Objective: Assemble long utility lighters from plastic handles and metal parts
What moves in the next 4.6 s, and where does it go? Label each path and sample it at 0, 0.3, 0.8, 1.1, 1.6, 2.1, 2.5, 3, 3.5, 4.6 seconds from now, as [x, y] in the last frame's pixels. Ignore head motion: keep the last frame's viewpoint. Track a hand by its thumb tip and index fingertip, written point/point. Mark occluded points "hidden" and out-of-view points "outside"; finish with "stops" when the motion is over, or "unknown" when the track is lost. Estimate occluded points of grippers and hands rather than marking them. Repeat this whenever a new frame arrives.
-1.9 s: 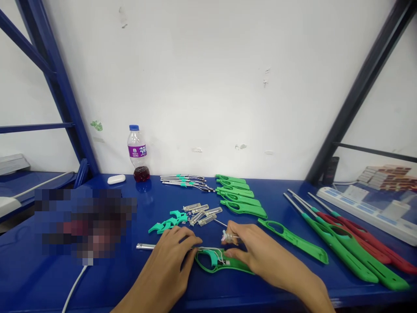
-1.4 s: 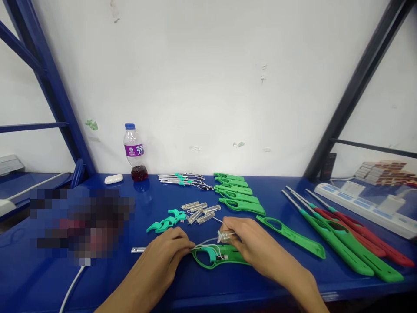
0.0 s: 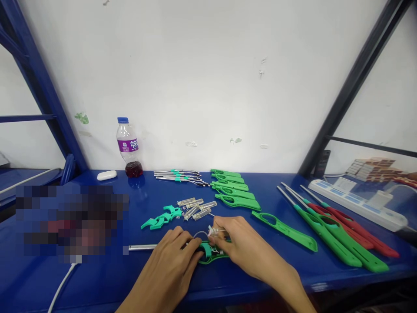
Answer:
green lighter body with metal tube: [207, 252] [206, 252] [206, 252] [204, 257] [202, 262] [202, 264] stops
small clear gas tank: [217, 232] [217, 234] [218, 237] [216, 242] [223, 237] [217, 233] [213, 237] [211, 236] [213, 231] [213, 234]
left hand: [195, 248]/[203, 246] [195, 246]/[203, 244] [196, 241]/[209, 229] [199, 241]/[208, 239] [199, 242]/[208, 243] [201, 242]/[210, 234] [201, 242]/[210, 239] [198, 240]/[205, 242] [197, 236]/[204, 237] [197, 239]/[206, 236]
right hand: [213, 235]/[224, 244] [215, 236]/[226, 245] [221, 239]/[226, 247] [217, 244]/[222, 252] [217, 250]/[232, 248] [218, 230]/[226, 245] [213, 230]/[222, 247] [208, 232]/[213, 243] [211, 227]/[214, 239] [207, 232]/[210, 242]

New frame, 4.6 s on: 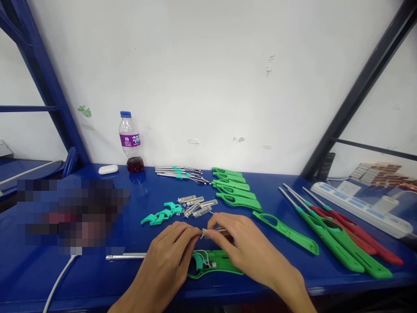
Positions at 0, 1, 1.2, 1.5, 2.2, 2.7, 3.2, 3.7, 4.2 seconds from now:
small clear gas tank: [214, 232] [214, 230] [213, 231] [211, 229] [212, 230] [224, 241] [224, 243] [223, 244] [225, 253]
left hand: [197, 236]/[206, 234] [195, 234]/[201, 237] [194, 234]/[201, 237] [193, 233]/[200, 236] [194, 233]/[199, 237] [183, 254]/[200, 244] [189, 256]/[197, 265] [191, 267]/[199, 264] [186, 261]/[200, 251]
right hand: [207, 229]/[210, 240] [210, 232]/[212, 236] [209, 232]/[211, 237] [206, 231]/[209, 237] [207, 229]/[211, 236] [214, 241]/[217, 249] [218, 248]/[219, 249] [217, 248]/[217, 252] [219, 262]/[219, 262]

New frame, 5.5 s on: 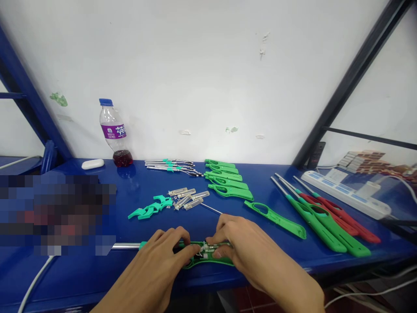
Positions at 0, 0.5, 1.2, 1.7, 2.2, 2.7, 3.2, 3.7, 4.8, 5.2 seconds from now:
left hand: [168, 260]/[201, 251] [173, 255]/[199, 252] [166, 257]/[195, 261] [170, 256]/[190, 262] [169, 255]/[189, 263] [175, 254]/[197, 254] [178, 252]/[198, 254] [178, 250]/[200, 252] [167, 258]/[203, 250] [167, 261]/[199, 249]
right hand: [221, 248]/[212, 252] [226, 247]/[210, 248] [228, 251]/[209, 251] [231, 247]/[216, 257] [230, 246]/[220, 257] [235, 250]/[222, 260] [230, 245]/[218, 252] [231, 243]/[221, 257] [236, 246]/[219, 255] [223, 246]/[215, 244]

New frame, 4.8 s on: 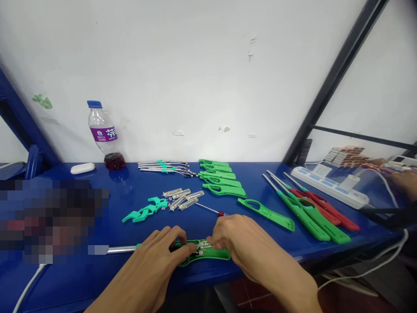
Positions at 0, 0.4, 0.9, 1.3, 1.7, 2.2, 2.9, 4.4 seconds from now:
green lighter body with metal tube: [190, 252] [189, 248] [189, 240] stops
small clear gas tank: [208, 244] [209, 242] [216, 233] [216, 233] [216, 233] [216, 233] hidden hidden
green handle cover half: [268, 214] [268, 214] [264, 208] [267, 215] [266, 197] [197, 221] [201, 238] [200, 239]
left hand: [164, 258]/[199, 248] [165, 261]/[196, 247] [184, 240]/[201, 234] [177, 228]/[190, 211] [175, 228]/[185, 212] [173, 222]/[183, 215] [169, 234]/[180, 234] [166, 235]/[177, 234]
right hand: [230, 242]/[214, 251] [218, 243]/[210, 241] [268, 217]/[262, 204] [272, 220]/[267, 212] [266, 201]/[265, 209] [216, 222]/[206, 227] [204, 250]/[207, 238] [203, 221]/[221, 233]

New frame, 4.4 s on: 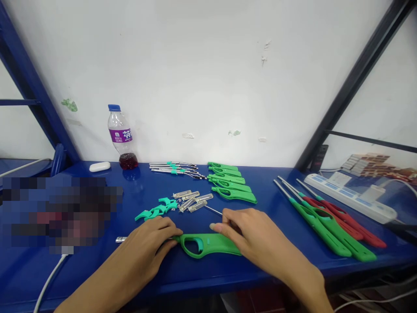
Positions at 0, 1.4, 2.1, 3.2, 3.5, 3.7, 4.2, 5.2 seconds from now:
green lighter body with metal tube: [197, 246] [197, 247] [198, 244] [204, 245] [206, 240] [205, 243] [198, 240] [199, 235]
green handle cover half: [210, 243] [207, 245] [208, 242] [214, 242] [216, 237] [216, 241] [210, 238] [209, 234]
small screwdriver with purple handle: [219, 213] [219, 213] [219, 213] [219, 213] [219, 213] [219, 213] [225, 215] [190, 192]
left hand: [175, 236]/[185, 236] [172, 236]/[184, 242] [166, 236]/[175, 239] [170, 241]/[188, 232] [159, 244]/[194, 226] [175, 243]/[197, 230] [182, 246]/[195, 230] [186, 245]/[201, 227]
right hand: [213, 225]/[230, 239] [206, 253]/[230, 247] [208, 256]/[219, 239] [226, 249]/[226, 249] [218, 251]/[222, 248] [208, 269]/[217, 250] [225, 216]/[229, 218] [186, 202]/[185, 202]

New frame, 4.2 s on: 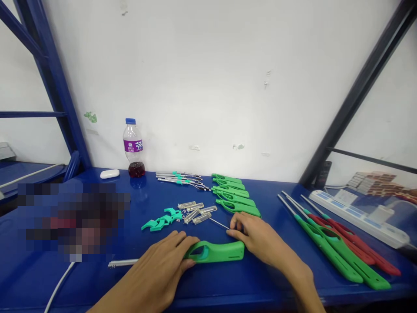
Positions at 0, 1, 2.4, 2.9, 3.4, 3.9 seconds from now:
small screwdriver with purple handle: [230, 229] [193, 202] [217, 200] [246, 236] stops
left hand: [188, 258]/[201, 243] [191, 257]/[207, 240] [197, 255]/[208, 239] [199, 253]/[208, 238] stops
right hand: [231, 230]/[234, 233] [192, 213]/[191, 213] [208, 202]/[211, 211] [237, 235]/[245, 248] [236, 233]/[241, 245] [236, 238]/[245, 247]

